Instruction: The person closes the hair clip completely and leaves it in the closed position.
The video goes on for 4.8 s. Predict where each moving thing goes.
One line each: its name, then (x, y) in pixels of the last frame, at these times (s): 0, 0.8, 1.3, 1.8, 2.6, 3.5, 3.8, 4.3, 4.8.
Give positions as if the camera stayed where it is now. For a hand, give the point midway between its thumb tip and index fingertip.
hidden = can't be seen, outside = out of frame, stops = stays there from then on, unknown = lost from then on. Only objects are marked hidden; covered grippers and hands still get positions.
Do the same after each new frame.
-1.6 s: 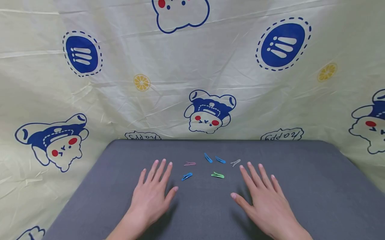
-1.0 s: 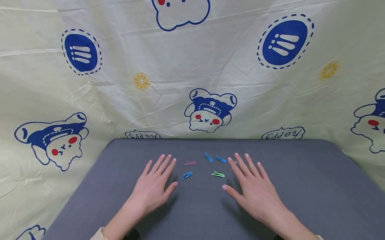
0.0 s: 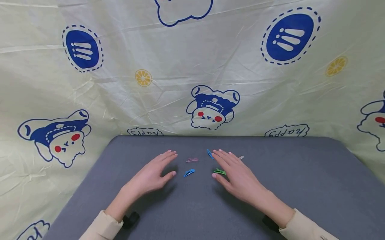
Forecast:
right hand: (218, 164) (209, 160) (203, 162) (200, 163) (198, 166) (197, 170) (198, 171) stops

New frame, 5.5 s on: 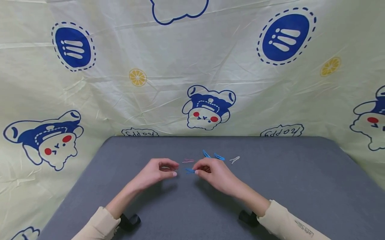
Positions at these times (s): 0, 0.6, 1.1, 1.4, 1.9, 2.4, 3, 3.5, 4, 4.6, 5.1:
blue hair clip: (191, 171) (200, 173) (208, 177) (213, 180) (218, 189) (216, 191) (211, 197) stops
left hand: (185, 169) (193, 171) (198, 177) (203, 181) (207, 189) (211, 191) (215, 197) stops
right hand: (201, 171) (210, 173) (217, 177) (223, 181) (227, 188) (226, 190) (221, 196) stops

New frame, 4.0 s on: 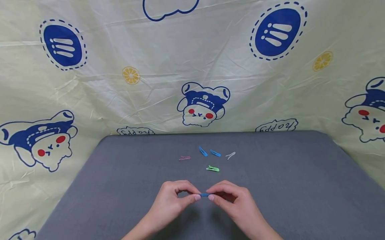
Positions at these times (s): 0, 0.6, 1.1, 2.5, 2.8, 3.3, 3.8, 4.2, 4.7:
blue hair clip: (205, 195) (205, 195) (205, 196) (202, 190) (200, 187) (196, 181) (190, 177) (188, 179) (185, 181)
left hand: (208, 195) (210, 195) (210, 195) (206, 191) (204, 187) (199, 182) (193, 177) (191, 178) (188, 181)
right hand: (214, 193) (214, 194) (215, 195) (213, 189) (211, 186) (205, 181) (199, 178) (198, 179) (194, 181)

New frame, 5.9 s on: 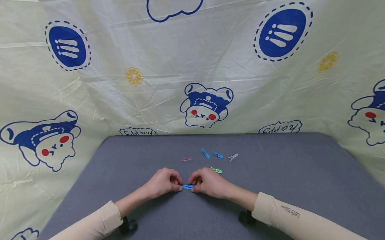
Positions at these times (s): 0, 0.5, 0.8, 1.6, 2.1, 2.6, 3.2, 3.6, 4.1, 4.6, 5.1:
pink hair clip: (186, 159) (186, 159) (186, 159) (186, 159) (186, 159) (186, 160) (187, 161) (187, 159) (189, 159) (196, 160) (204, 165)
left hand: (189, 185) (188, 179) (186, 172) (184, 157) (185, 159) (185, 159) (185, 160) (184, 159) (185, 159) (190, 161) (199, 166)
right hand: (197, 186) (199, 179) (199, 170) (198, 157) (197, 157) (195, 159) (196, 159) (196, 158) (198, 158) (205, 159) (214, 164)

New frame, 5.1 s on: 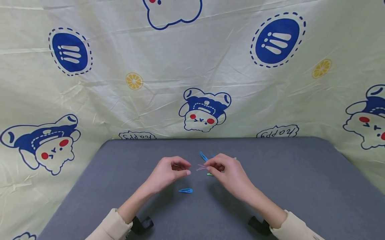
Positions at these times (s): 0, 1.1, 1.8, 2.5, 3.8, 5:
pink hair clip: (203, 167) (214, 184) (215, 190) (210, 191) (209, 194) (209, 184)
left hand: (198, 169) (209, 187) (215, 192) (215, 192) (213, 192) (211, 184)
right hand: (212, 167) (225, 185) (225, 190) (221, 192) (220, 192) (217, 184)

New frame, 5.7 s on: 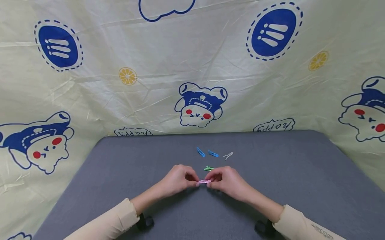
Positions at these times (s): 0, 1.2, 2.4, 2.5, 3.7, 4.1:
left hand: (206, 182) (206, 186) (207, 176) (207, 173) (208, 168) (207, 168)
right hand: (213, 182) (213, 185) (221, 173) (221, 171) stops

